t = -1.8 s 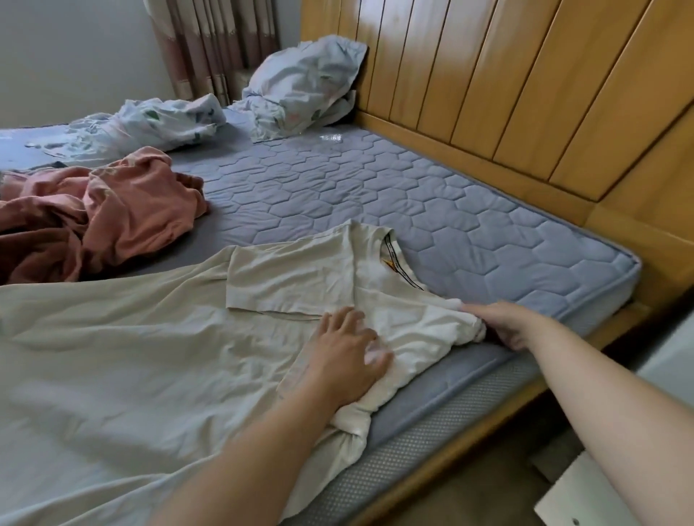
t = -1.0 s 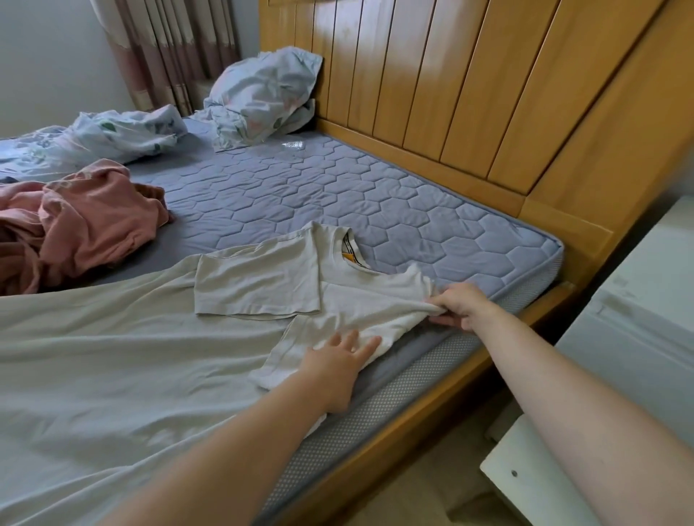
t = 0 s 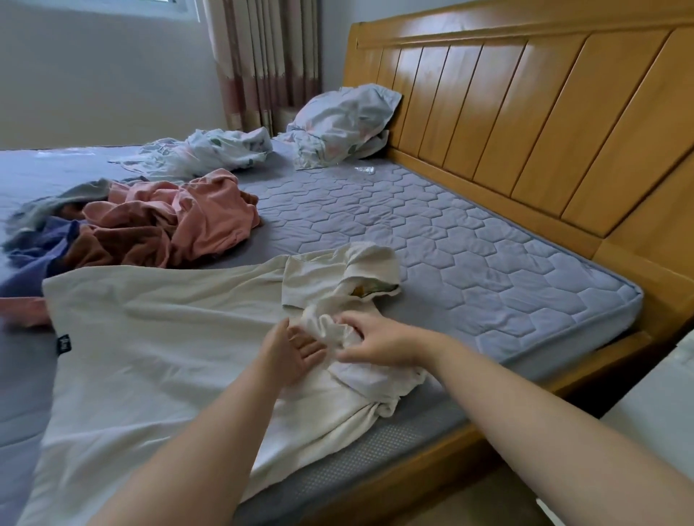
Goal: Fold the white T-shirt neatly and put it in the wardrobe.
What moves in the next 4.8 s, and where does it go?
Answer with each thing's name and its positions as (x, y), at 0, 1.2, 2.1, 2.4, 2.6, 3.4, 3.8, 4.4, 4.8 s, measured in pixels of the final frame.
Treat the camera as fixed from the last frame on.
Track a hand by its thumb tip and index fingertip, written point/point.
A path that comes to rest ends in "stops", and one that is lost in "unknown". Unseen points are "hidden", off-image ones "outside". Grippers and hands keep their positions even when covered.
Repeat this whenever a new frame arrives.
white T-shirt: (206, 352) (212, 368) (198, 371) (197, 371) (199, 368) (237, 366) (242, 365) (219, 360) (216, 371)
left hand: (293, 318)/(315, 326) (313, 375)/(310, 368) (281, 382)/(282, 371) (270, 375)/(278, 371) (285, 369)/(280, 370) (277, 281)/(276, 290) (254, 272)/(246, 278) (339, 359)/(333, 363) (343, 390)/(336, 394)
right hand: (334, 352)/(333, 334) (301, 277)/(300, 286) (355, 383)/(348, 379) (341, 373)/(353, 389) (336, 394)/(359, 403) (291, 328)/(318, 295) (298, 323)/(318, 292) (345, 361)/(346, 349) (364, 391)/(366, 390)

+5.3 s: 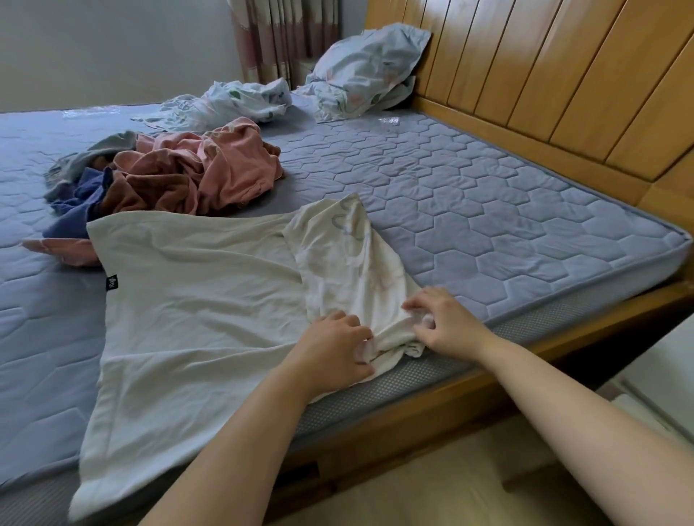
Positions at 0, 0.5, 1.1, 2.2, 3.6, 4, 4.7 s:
white T-shirt: (249, 314) (250, 311) (323, 310) (400, 195) (563, 12) (516, 25) (493, 16)
left hand: (377, 355)/(375, 335) (353, 315)/(340, 338) (410, 309)/(402, 297) (384, 120)/(368, 108) outside outside outside
right hand: (414, 323)/(403, 309) (434, 294)/(432, 295) (509, 265)/(508, 267) (439, 111)/(462, 99) outside outside outside

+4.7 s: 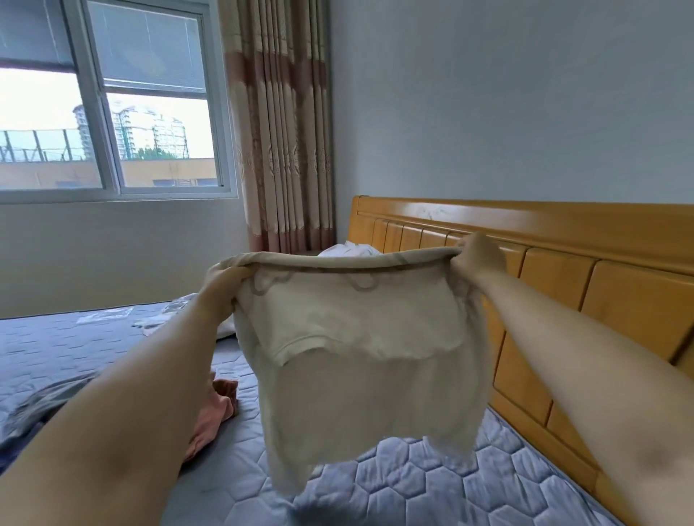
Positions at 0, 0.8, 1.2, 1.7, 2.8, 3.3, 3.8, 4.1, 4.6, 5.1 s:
white T-shirt: (367, 363) (350, 421) (353, 505) (348, 516) (345, 503) (347, 497) (352, 495) (346, 492) (344, 502) (361, 519)
left hand: (256, 271)/(256, 265) (248, 294)/(252, 291) (255, 391)/(255, 391) (309, 467)/(305, 442) (287, 445)/(288, 443) (315, 437)/(305, 442) (291, 414)/(280, 399) (279, 421)/(268, 422) (278, 417)/(272, 419) (270, 421)/(265, 421)
right hand: (460, 256)/(457, 262) (412, 291)/(420, 296) (398, 372)/(402, 375) (360, 459)/(374, 443) (366, 455)/(367, 445) (371, 448)/(367, 421) (389, 401)/(410, 395) (398, 404)/(409, 402) (395, 412)/(401, 409) (439, 413)/(438, 411)

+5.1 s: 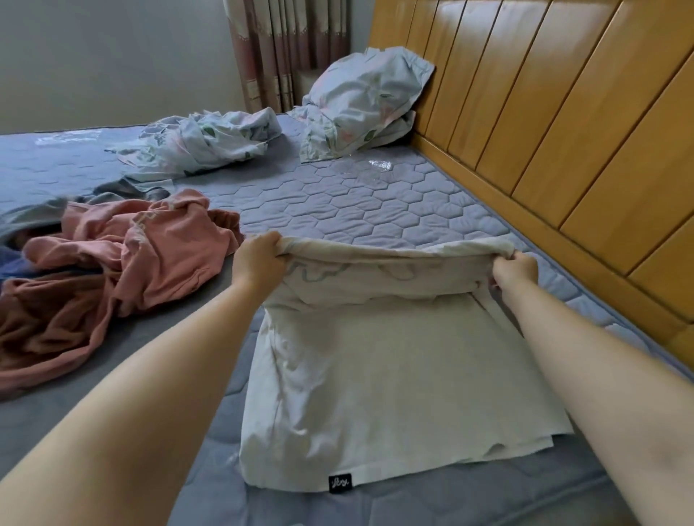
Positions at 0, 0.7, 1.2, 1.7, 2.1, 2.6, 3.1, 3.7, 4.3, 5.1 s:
white T-shirt: (396, 358) (390, 396) (387, 413) (385, 423) (394, 419) (394, 415) (392, 420) (384, 423) (387, 420) (393, 410)
left hand: (283, 255)/(277, 255) (279, 458)/(286, 452) (254, 431)/(247, 421) (250, 477)/(257, 489) (230, 410)/(247, 401) (254, 353)/(257, 371) (277, 410)/(261, 425) (241, 430)/(257, 443) (271, 395)/(262, 401) (268, 413)/(263, 417)
right hand: (499, 257)/(495, 255) (520, 384)/(526, 376) (442, 435)/(455, 395) (372, 466)/(389, 430) (297, 460)/(318, 421) (294, 489)/(315, 426) (283, 477)/(313, 426) outside/(281, 505) (288, 503)/(289, 508) (279, 495)/(291, 459)

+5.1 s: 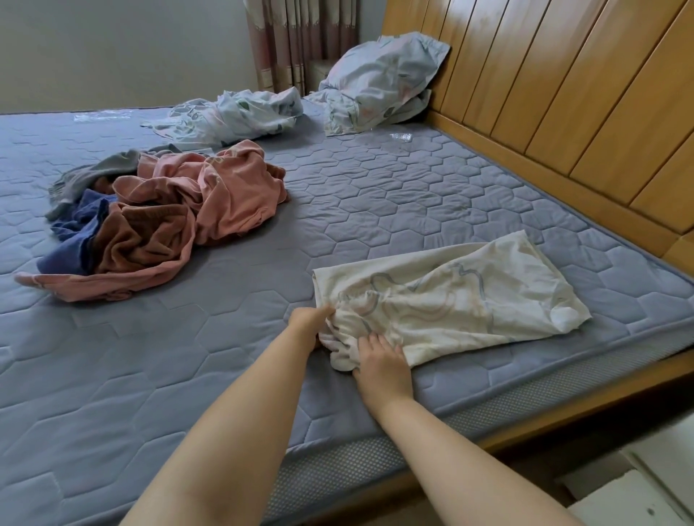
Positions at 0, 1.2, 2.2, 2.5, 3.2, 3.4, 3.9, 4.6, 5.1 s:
white T-shirt: (445, 299) (489, 289) (417, 309) (417, 307) (415, 313) (402, 321) (432, 311) (443, 305) (419, 349)
left hand: (336, 312)/(328, 321) (442, 279)/(431, 293) (349, 311)/(347, 322) (342, 323)/(337, 328) (356, 336)/(350, 320) (330, 336)/(326, 326) (393, 267)/(383, 262) (442, 312)/(407, 280) (381, 334)/(396, 321)
right hand: (356, 364)/(362, 341) (503, 293)/(477, 302) (360, 390)/(354, 380) (368, 378)/(368, 389) (402, 346)/(418, 361) (404, 346)/(405, 330) (489, 315)/(480, 327) (484, 317)/(488, 324) (460, 264)/(466, 254)

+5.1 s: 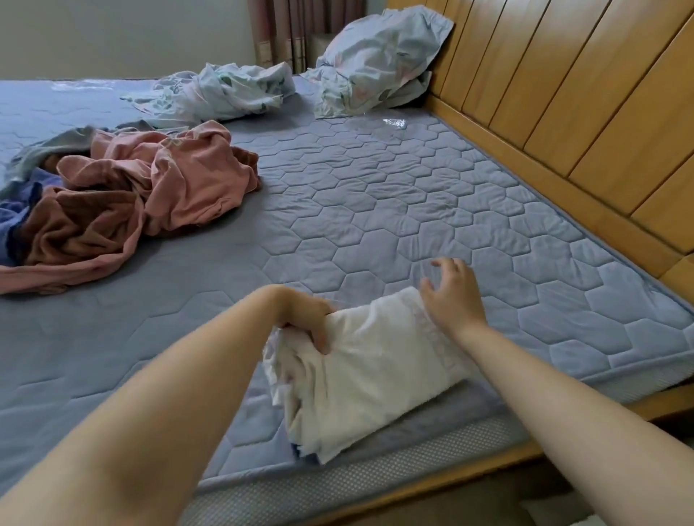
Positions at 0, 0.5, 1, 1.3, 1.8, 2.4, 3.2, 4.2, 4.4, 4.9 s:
white T-shirt: (369, 369) (361, 359) (356, 364) (342, 388) (339, 383) (344, 385) (345, 381) hidden hidden hidden
left hand: (327, 351)/(346, 337) (317, 325)/(328, 310) (296, 363)/(304, 335) (275, 392)/(287, 365) (274, 376)/(278, 369) (283, 366)/(281, 373) (302, 372)/(286, 367) unknown
right hand: (424, 276)/(434, 264) (400, 290)/(413, 307) (420, 292)/(439, 295) (347, 348)/(374, 317) (411, 353)/(441, 338) (375, 357)/(390, 330) (392, 353)/(409, 345) unknown

